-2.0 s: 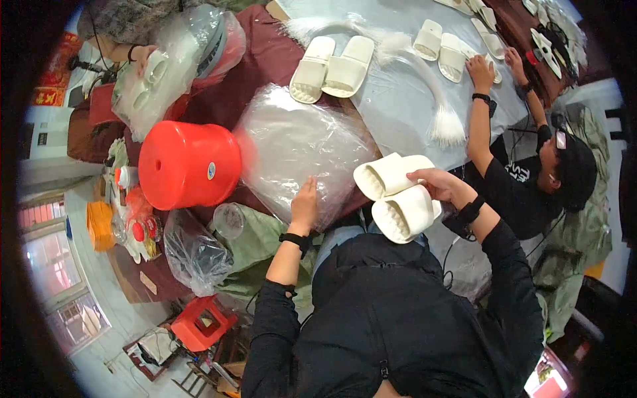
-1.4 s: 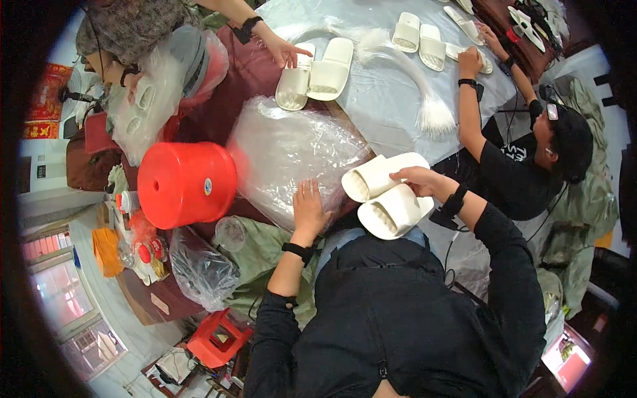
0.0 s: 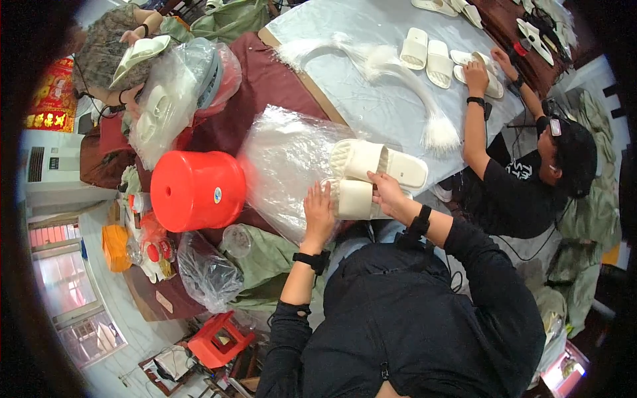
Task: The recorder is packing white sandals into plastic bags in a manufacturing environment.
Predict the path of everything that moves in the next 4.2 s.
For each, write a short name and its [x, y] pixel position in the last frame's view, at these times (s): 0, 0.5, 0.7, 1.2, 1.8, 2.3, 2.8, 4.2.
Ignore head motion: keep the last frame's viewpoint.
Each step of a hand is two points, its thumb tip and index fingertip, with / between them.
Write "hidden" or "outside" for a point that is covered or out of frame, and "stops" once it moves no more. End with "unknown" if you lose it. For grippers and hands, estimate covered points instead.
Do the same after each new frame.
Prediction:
pair of white sandals: [370, 179] [345, 174] [334, 172] [346, 168] [336, 192] [321, 184] [344, 190] [317, 216]
clear plastic bag: [304, 174] [308, 169] [302, 170] [314, 172] [317, 184] [314, 178] [340, 182] [326, 208]
left hand: [332, 201]/[327, 184] [335, 204]/[334, 185] [341, 208]/[344, 188] [333, 198]/[337, 182] [283, 167]/[298, 162] [251, 171]/[269, 162] [334, 187]/[334, 175] [322, 255]/[301, 240]
right hand: [369, 173]/[368, 176] [348, 183]/[343, 178] [340, 181]/[335, 170] [335, 174]/[341, 158] [381, 216]/[357, 181] [371, 167]/[367, 163] [357, 174]/[369, 165] [344, 181]/[323, 172]

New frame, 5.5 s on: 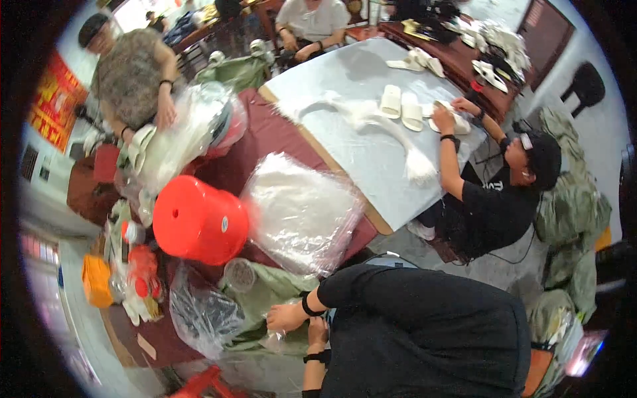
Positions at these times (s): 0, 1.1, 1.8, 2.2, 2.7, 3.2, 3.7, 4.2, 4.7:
pair of white sandals: [401, 106] [401, 106] [403, 108] [402, 110] [410, 55] [342, 164] [332, 212] [328, 223] [334, 211]
left hand: [324, 320]/[322, 320] [315, 328]/[313, 322] [340, 273]/[340, 272] [325, 178]/[319, 173] [344, 219]/[348, 215] [330, 206]/[329, 193] [320, 240]/[304, 223] [309, 238]/[295, 226] [306, 223]/[305, 216]
right hand: [285, 330]/[272, 327] [370, 201]/[368, 199] [406, 115]/[406, 111] [412, 123]/[413, 115] [415, 70]/[419, 65] [362, 152]/[362, 150] [339, 201]/[349, 197] [350, 211]/[352, 219] [353, 198]/[355, 206]

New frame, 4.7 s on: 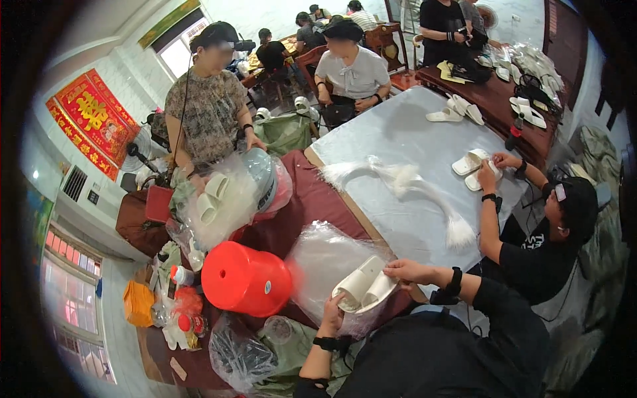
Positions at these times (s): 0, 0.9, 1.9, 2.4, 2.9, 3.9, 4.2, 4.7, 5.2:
pair of white sandals: [366, 286] [367, 273] [368, 265] [370, 261] [363, 266] [361, 273] [374, 287] [386, 309] [376, 302]
left hand: [342, 291]/[343, 283] [350, 291]/[351, 289] [357, 284]/[343, 277] [370, 308]/[354, 301] [365, 318]/[360, 304] [368, 317]/[363, 306] [364, 311]/[360, 299] [356, 311]/[360, 300] [354, 298]/[355, 286]
right hand: [384, 275]/[386, 281] [372, 281]/[372, 258] [385, 257]/[378, 247] [375, 251]/[369, 239] [366, 259]/[353, 246] [375, 280]/[367, 278] [398, 278]/[389, 276] [413, 302]/[401, 301] [401, 299]/[392, 297]

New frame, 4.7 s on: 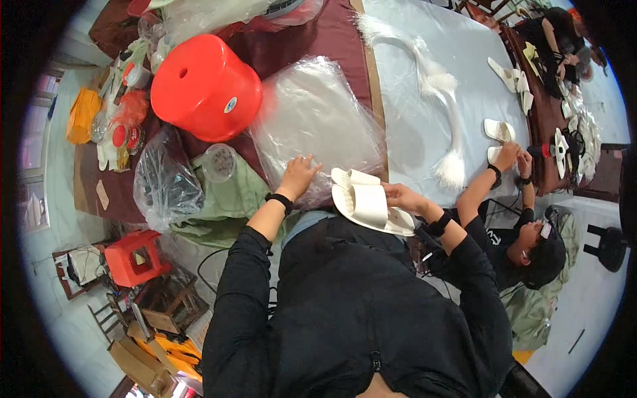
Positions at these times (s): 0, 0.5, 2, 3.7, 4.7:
pair of white sandals: [368, 202] [364, 189] [362, 111] [344, 124] [340, 126]
clear plastic bag: [317, 129] [317, 127] [349, 125] [325, 126] [327, 129]
left hand: [311, 176]/[321, 167] [322, 162]/[329, 149] [349, 185]/[361, 157] [327, 164]/[328, 165] [334, 179]/[335, 186]
right hand: [381, 205]/[368, 195] [373, 194]/[364, 185] [348, 137]/[354, 128] [339, 164]/[338, 147] [352, 165]/[350, 152]

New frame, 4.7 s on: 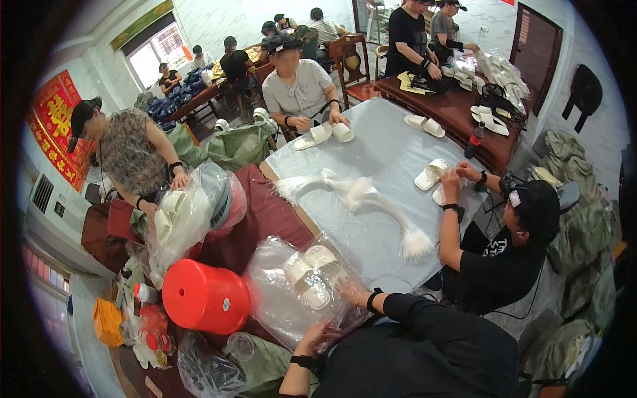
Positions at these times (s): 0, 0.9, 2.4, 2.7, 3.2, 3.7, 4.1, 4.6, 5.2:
pair of white sandals: [317, 276] [316, 272] [304, 280] [300, 282] [296, 284] [287, 288] [301, 286] [303, 291] [302, 271]
clear plastic bag: [304, 287] [304, 288] [300, 286] [299, 286] [296, 293] [294, 296] [302, 295] [303, 295] [304, 275]
left hand: [330, 319]/[335, 323] [318, 312]/[324, 316] [288, 292]/[325, 286] [273, 299]/[313, 281] [263, 302]/[298, 281] [288, 302]/[293, 298] [322, 302]/[323, 298] [332, 298]/[331, 292] [343, 305]/[339, 301]
right hand: [344, 297]/[337, 289] [345, 308]/[339, 298] [324, 274]/[316, 268] [317, 295]/[308, 289] [312, 312]/[300, 306] [328, 316]/[321, 308] [326, 272]/[321, 300] [326, 276]/[324, 311] [325, 286]/[321, 303]

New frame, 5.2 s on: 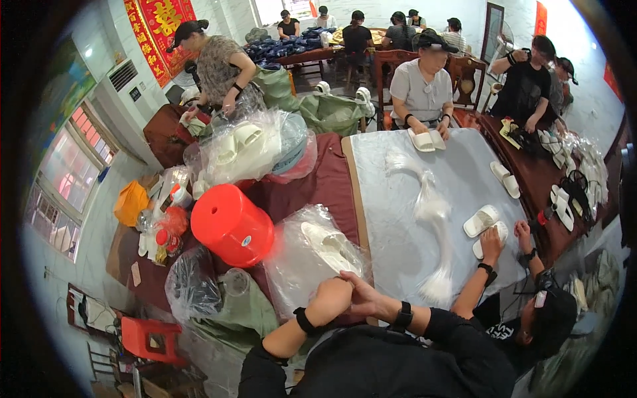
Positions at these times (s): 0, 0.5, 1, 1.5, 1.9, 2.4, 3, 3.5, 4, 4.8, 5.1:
pair of white sandals: [330, 249] [321, 243] [310, 270] [242, 323] [238, 338] hidden hidden hidden hidden hidden hidden
clear plastic bag: [330, 253] [322, 247] [313, 271] [246, 324] [242, 338] hidden hidden hidden hidden hidden hidden
left hand: [345, 298]/[344, 293] [346, 299]/[342, 287] [293, 336]/[290, 337] [285, 337]/[282, 331] [283, 357]/[281, 347] [283, 358]/[282, 348] [290, 323]/[285, 320] [337, 279]/[343, 275] [342, 269]/[345, 263] [319, 278]/[319, 271] [309, 282]/[310, 275]
right hand: [342, 273]/[329, 285] [336, 270]/[328, 280] [342, 283]/[345, 287] [285, 320]/[278, 319] [267, 335]/[265, 334] [254, 337]/[239, 327] [317, 311]/[319, 302] [307, 315]/[299, 292] [332, 297]/[320, 284] [341, 303]/[327, 289] [335, 302]/[322, 288]

